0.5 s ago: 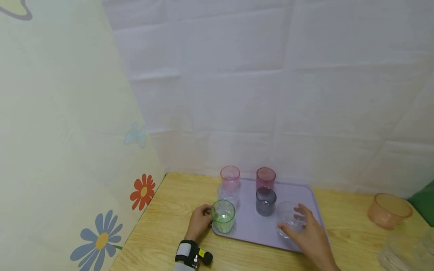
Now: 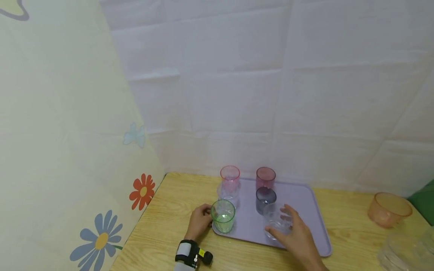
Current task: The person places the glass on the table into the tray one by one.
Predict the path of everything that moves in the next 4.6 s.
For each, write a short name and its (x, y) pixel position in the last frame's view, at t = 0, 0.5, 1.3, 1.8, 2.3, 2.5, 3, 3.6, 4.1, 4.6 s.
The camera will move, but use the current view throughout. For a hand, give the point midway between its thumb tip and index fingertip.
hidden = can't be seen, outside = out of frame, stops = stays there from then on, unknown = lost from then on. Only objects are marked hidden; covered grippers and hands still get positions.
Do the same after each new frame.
clear glass: (277, 221) (271, 222) (268, 223) stops
right hand: (285, 217) (279, 218) (274, 220) (275, 220) (275, 221) (276, 220) (282, 218) (317, 208) (349, 208) (381, 219)

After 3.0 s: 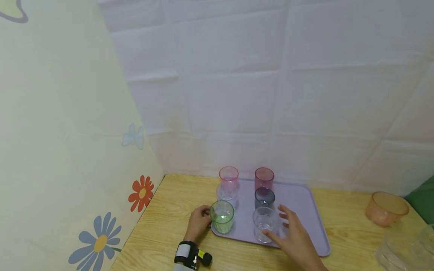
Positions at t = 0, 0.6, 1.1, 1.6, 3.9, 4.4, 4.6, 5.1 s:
clear glass: (395, 252) (395, 252) (395, 252) hidden hidden hidden hidden (381, 244)
right hand: (281, 218) (316, 208) (347, 208) (379, 218) unknown

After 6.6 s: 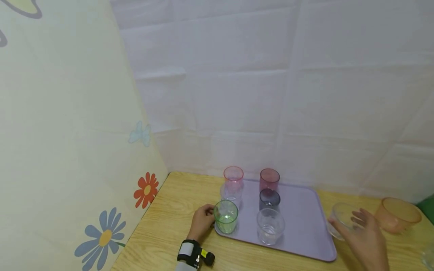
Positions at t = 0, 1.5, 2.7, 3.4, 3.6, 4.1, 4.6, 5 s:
clear glass: (344, 221) (323, 207) (313, 199) (310, 196) (309, 195) (308, 192) stops
right hand: (357, 213) (334, 198) (324, 191) (322, 189) stops

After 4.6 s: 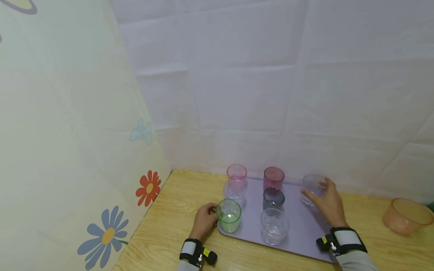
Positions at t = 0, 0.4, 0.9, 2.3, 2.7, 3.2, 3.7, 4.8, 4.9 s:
right hand: (325, 185) (326, 186) (330, 188) (363, 197) (379, 201) (401, 205) (413, 206) (422, 211) (420, 210)

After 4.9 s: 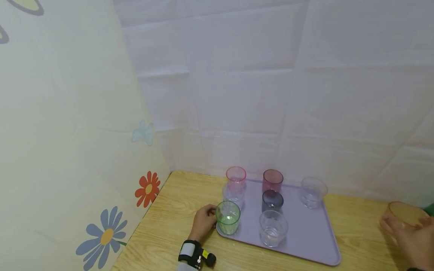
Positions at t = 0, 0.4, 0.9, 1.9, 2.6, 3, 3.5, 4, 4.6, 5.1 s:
wide pink glass: (403, 219) (402, 220) (403, 221) (392, 222) (371, 219) (364, 219) (354, 218) (342, 213) (330, 211) (319, 214)
right hand: (416, 213) (415, 217) (414, 213) (407, 219) (389, 215) (382, 214) (371, 212) (359, 210) (344, 209) (332, 212)

